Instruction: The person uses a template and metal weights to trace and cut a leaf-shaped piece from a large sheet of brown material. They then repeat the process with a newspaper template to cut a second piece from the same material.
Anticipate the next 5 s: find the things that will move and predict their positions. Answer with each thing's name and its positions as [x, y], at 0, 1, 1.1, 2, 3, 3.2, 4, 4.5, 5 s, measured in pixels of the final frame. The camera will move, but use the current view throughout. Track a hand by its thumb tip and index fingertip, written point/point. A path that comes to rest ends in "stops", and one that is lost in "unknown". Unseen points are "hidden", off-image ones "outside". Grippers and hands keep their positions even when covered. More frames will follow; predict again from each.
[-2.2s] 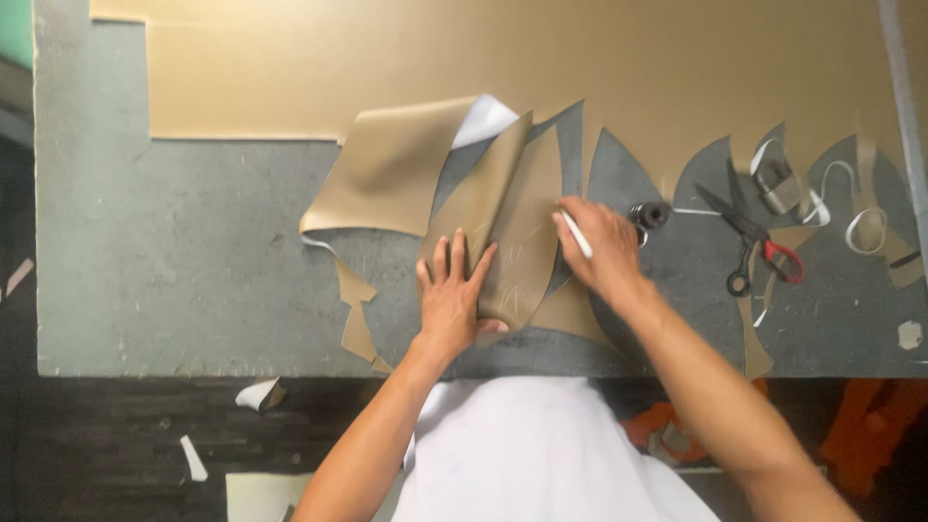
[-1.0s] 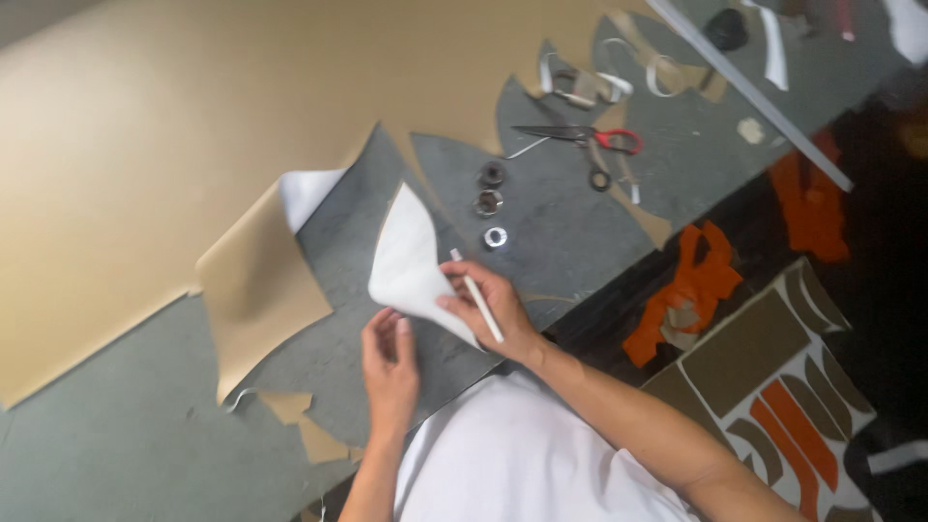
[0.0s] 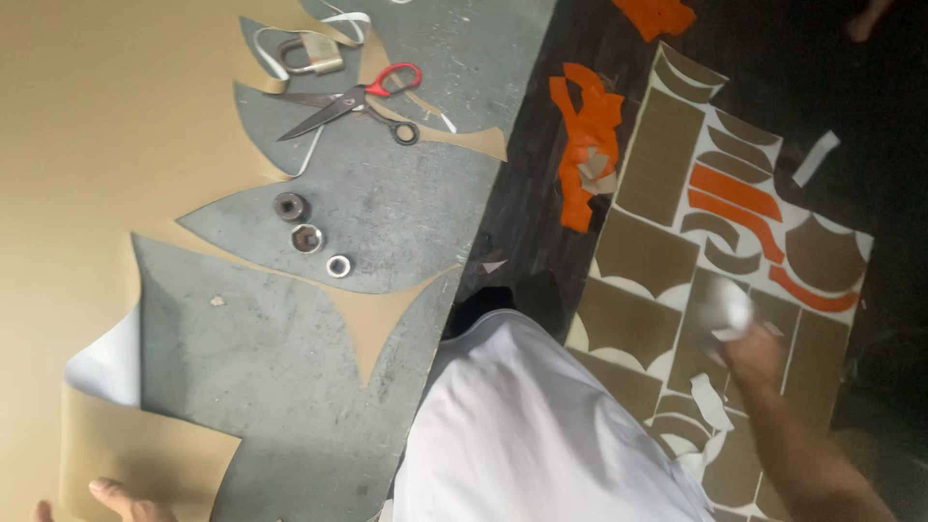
white marking pen: [415, 338] [395, 278] [364, 305] [282, 33] outside outside [216, 296] [138, 297] [324, 372]
large brown material sheet: [87, 160] [4, 326] outside outside stops
narrow newspaper template with red scribbles: hidden hidden hidden hidden outside outside [296, 375] [241, 365] [244, 378]
left hand: [127, 483]/[99, 484] [247, 435]/[163, 463] [270, 427]/[182, 457] [328, 381]/[284, 391] [344, 373]/[307, 380] [355, 370]/[317, 377] [321, 385]/[306, 376] [310, 441]/[308, 435] [108, 406]/[100, 406]
right hand: [694, 328]/[706, 321] [367, 284]/[352, 272] [342, 321]/[321, 310] [246, 48]/[227, 44] outside outside [205, 334]/[196, 334] [125, 333]/[116, 327] [325, 391]/[295, 405]

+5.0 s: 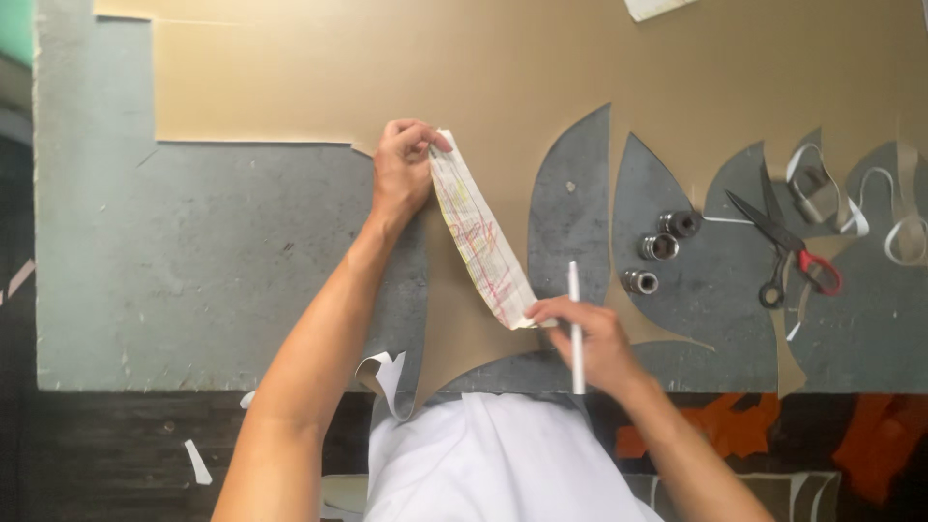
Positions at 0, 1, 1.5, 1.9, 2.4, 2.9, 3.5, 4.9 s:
white marking pen: [576, 328] [794, 93] [641, 159] [508, 237] [501, 247] [494, 356] [500, 361] [522, 288]
narrow newspaper template with red scribbles: [478, 236] [758, 39] [779, 98] stops
half-leaf newspaper template: [657, 7] outside [567, 28] [475, 195] [439, 250] [446, 275] [469, 261] [461, 228]
left hand: [442, 151]/[446, 147] outside [508, 132]/[497, 136] [478, 308]/[487, 309] [430, 351]/[434, 360] [398, 166]/[401, 168] [445, 177]/[441, 153] [401, 286]/[402, 261]
right hand: [549, 331]/[536, 315] [750, 96]/[770, 61] [598, 155]/[612, 126] [479, 247]/[479, 210] [472, 263]/[475, 227] [472, 357]/[466, 331] [470, 369]/[467, 330] [485, 288]/[485, 275]

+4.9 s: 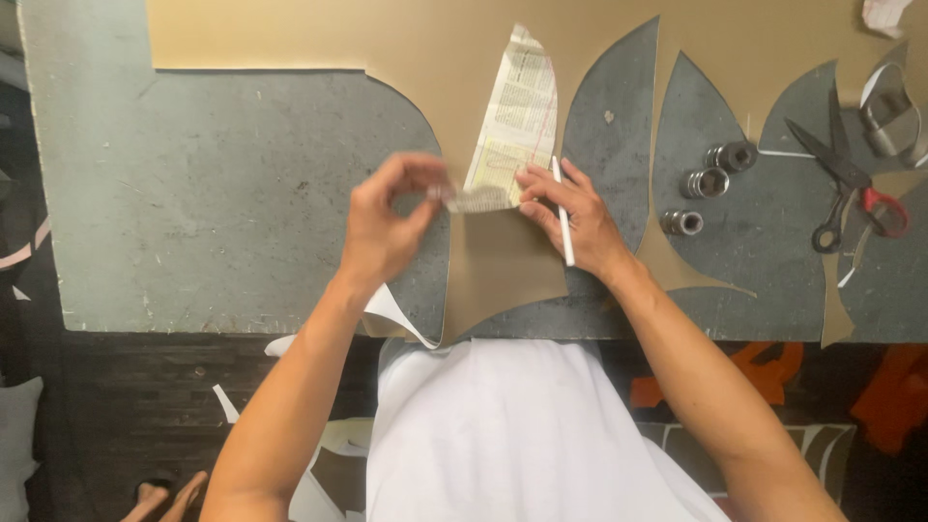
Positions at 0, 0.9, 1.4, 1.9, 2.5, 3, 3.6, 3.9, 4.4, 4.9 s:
white marking pen: [563, 212] [547, 212] [546, 211] [550, 213] [745, 184] [760, 164] [554, 260] [539, 229] [535, 98] [545, 170]
half-leaf newspaper template: [515, 130] [510, 152] [512, 155] [513, 160] [517, 171] stops
dark metal socket weight: [732, 157] [732, 157] [732, 157] [732, 157] [732, 157] [739, 144] [485, 282] stops
large chrome socket weight: [706, 183] [706, 183] [706, 183] [706, 183] [706, 183] [712, 151] [538, 258] [511, 237] [506, 90] [510, 84]
small chrome socket weight: [683, 222] [683, 222] [683, 222] [683, 222] [683, 222] [683, 222] [618, 195] [586, 182] [533, 159] [528, 186]
left hand: [435, 202]/[438, 173] [494, 295]/[501, 260] [478, 305]/[491, 237] [477, 310]/[490, 229] [477, 306]/[486, 224] [475, 311]/[485, 228] [473, 314]/[481, 232] [474, 315]/[480, 233] [473, 314]/[479, 230] [465, 180]/[462, 133]
right hand: [523, 209]/[524, 196] [512, 234]/[512, 187] [510, 232]/[510, 185] [513, 233]/[516, 183] [686, 169]/[784, 134] [708, 150]/[744, 134] [510, 294]/[513, 242] [508, 260]/[501, 218] [503, 116]/[500, 70] [499, 172]/[515, 134]

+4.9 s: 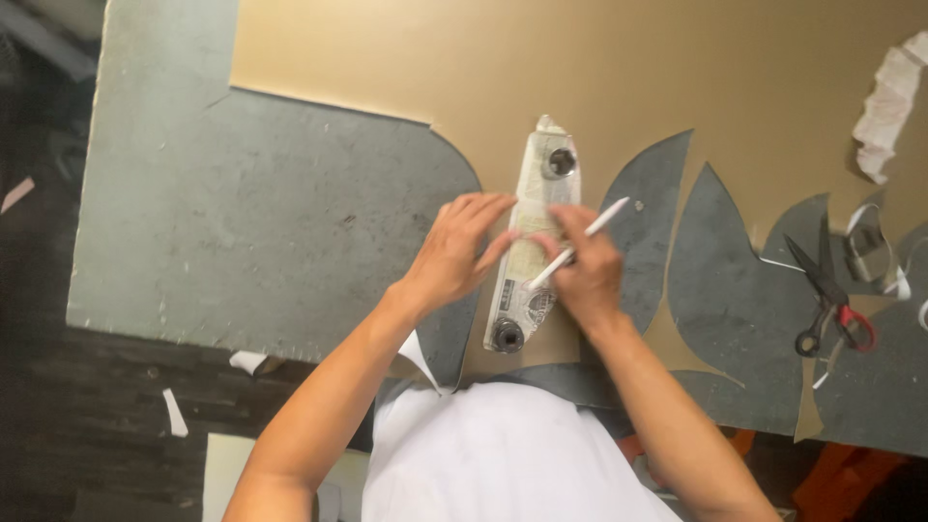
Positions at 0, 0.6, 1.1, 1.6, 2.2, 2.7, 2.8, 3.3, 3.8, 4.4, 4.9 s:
white marking pen: [579, 244] [568, 292] [581, 180] [570, 200] [565, 139] [584, 287] [587, 290] [555, 369] [662, 364] hidden hidden
dark metal socket weight: [506, 335] [506, 335] [506, 335] [506, 335] [506, 335] [506, 335] [506, 335] [517, 360] [522, 368] [519, 367] [512, 370]
large chrome socket weight: [560, 162] [560, 162] [555, 166] [541, 200] [541, 131] [549, 161] stops
small chrome socket weight: [555, 256] [549, 281] [540, 275] [540, 275] [540, 275] [551, 282] [549, 281] [566, 314] stops
left hand: [505, 242]/[509, 201] [504, 145]/[535, 113] [513, 142]/[533, 102] [511, 143]/[530, 104] [512, 145]/[530, 104] [513, 153]/[525, 113] [503, 232]/[520, 204] [467, 395]/[488, 382] [478, 405]/[500, 393] [488, 393]/[523, 352] [475, 389]/[516, 356]
right hand: [535, 239]/[556, 209] [531, 297]/[543, 257] [543, 184]/[560, 142] [541, 223]/[542, 188] [524, 152]/[546, 107] [543, 302]/[553, 261] [549, 301]/[559, 262] [529, 384]/[524, 350] [628, 373]/[635, 334] [843, 337]/[851, 330] unknown

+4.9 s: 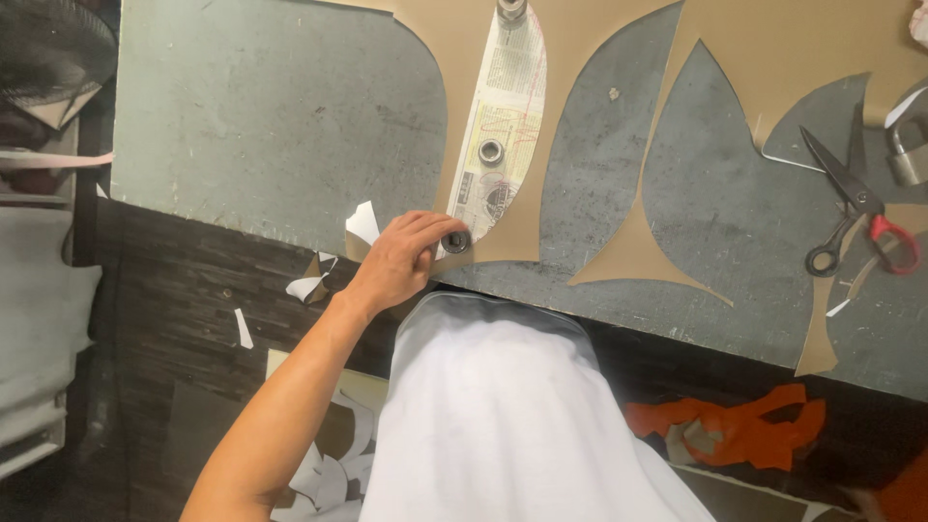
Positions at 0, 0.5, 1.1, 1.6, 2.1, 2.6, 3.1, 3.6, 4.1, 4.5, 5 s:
white marking pen: hidden hidden [473, 412] [436, 385] [431, 375] [426, 373] [427, 373] [426, 370] [423, 369] [422, 368] [480, 374]
dark metal socket weight: [455, 238] [478, 265] stops
long metal ruler: hidden hidden [485, 172] [466, 152] [458, 130] stops
left hand: [419, 256]/[459, 223] [433, 290]/[437, 251] [378, 322]/[407, 321] [401, 149]/[420, 132] [462, 107]/[471, 29] [448, 141]/[476, 31] [449, 140]/[473, 28] stops

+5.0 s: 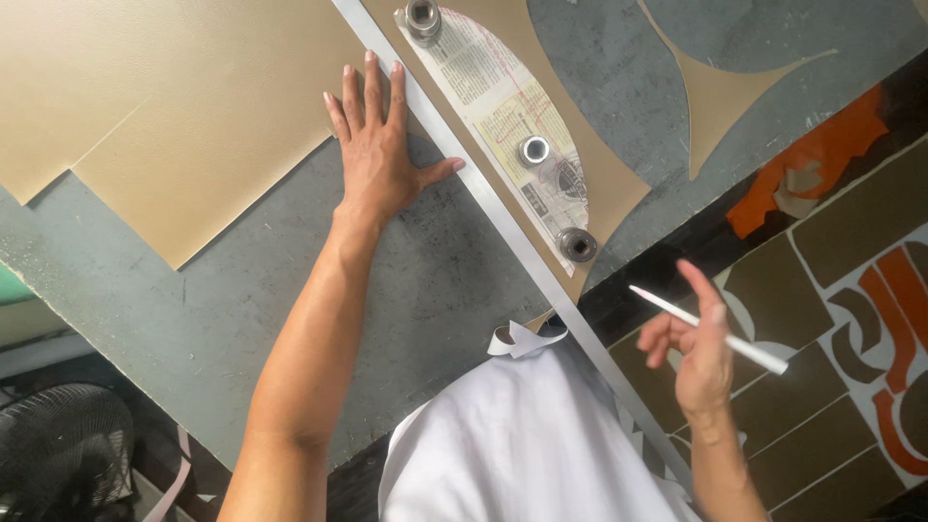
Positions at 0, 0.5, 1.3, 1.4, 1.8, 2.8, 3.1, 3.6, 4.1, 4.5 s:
white marking pen: [709, 329] [486, 176] outside [382, 19] [525, 199] [682, 392] [653, 408] [863, 246] outside outside
long metal ruler: [461, 162] [433, 159] [386, 136] [388, 140] [405, 152] [484, 228] [483, 229] [761, 26] outside outside
left hand: [459, 172]/[391, 66] [453, 172]/[380, 68] [452, 174]/[382, 68] [452, 173]/[382, 67] [453, 158]/[402, 74] [527, 268]/[462, 162] [526, 260]/[456, 162] [511, 267]/[499, 234] [549, 273]/[526, 245] [560, 283]/[529, 264]
right hand: [701, 306]/[677, 269] [482, 181]/[469, 154] [352, 0]/outside [363, 10]/[366, 18] [521, 206]/[512, 191] [670, 385]/[661, 364] [628, 391]/[617, 379] [791, 267]/[822, 231] [814, 53]/outside outside

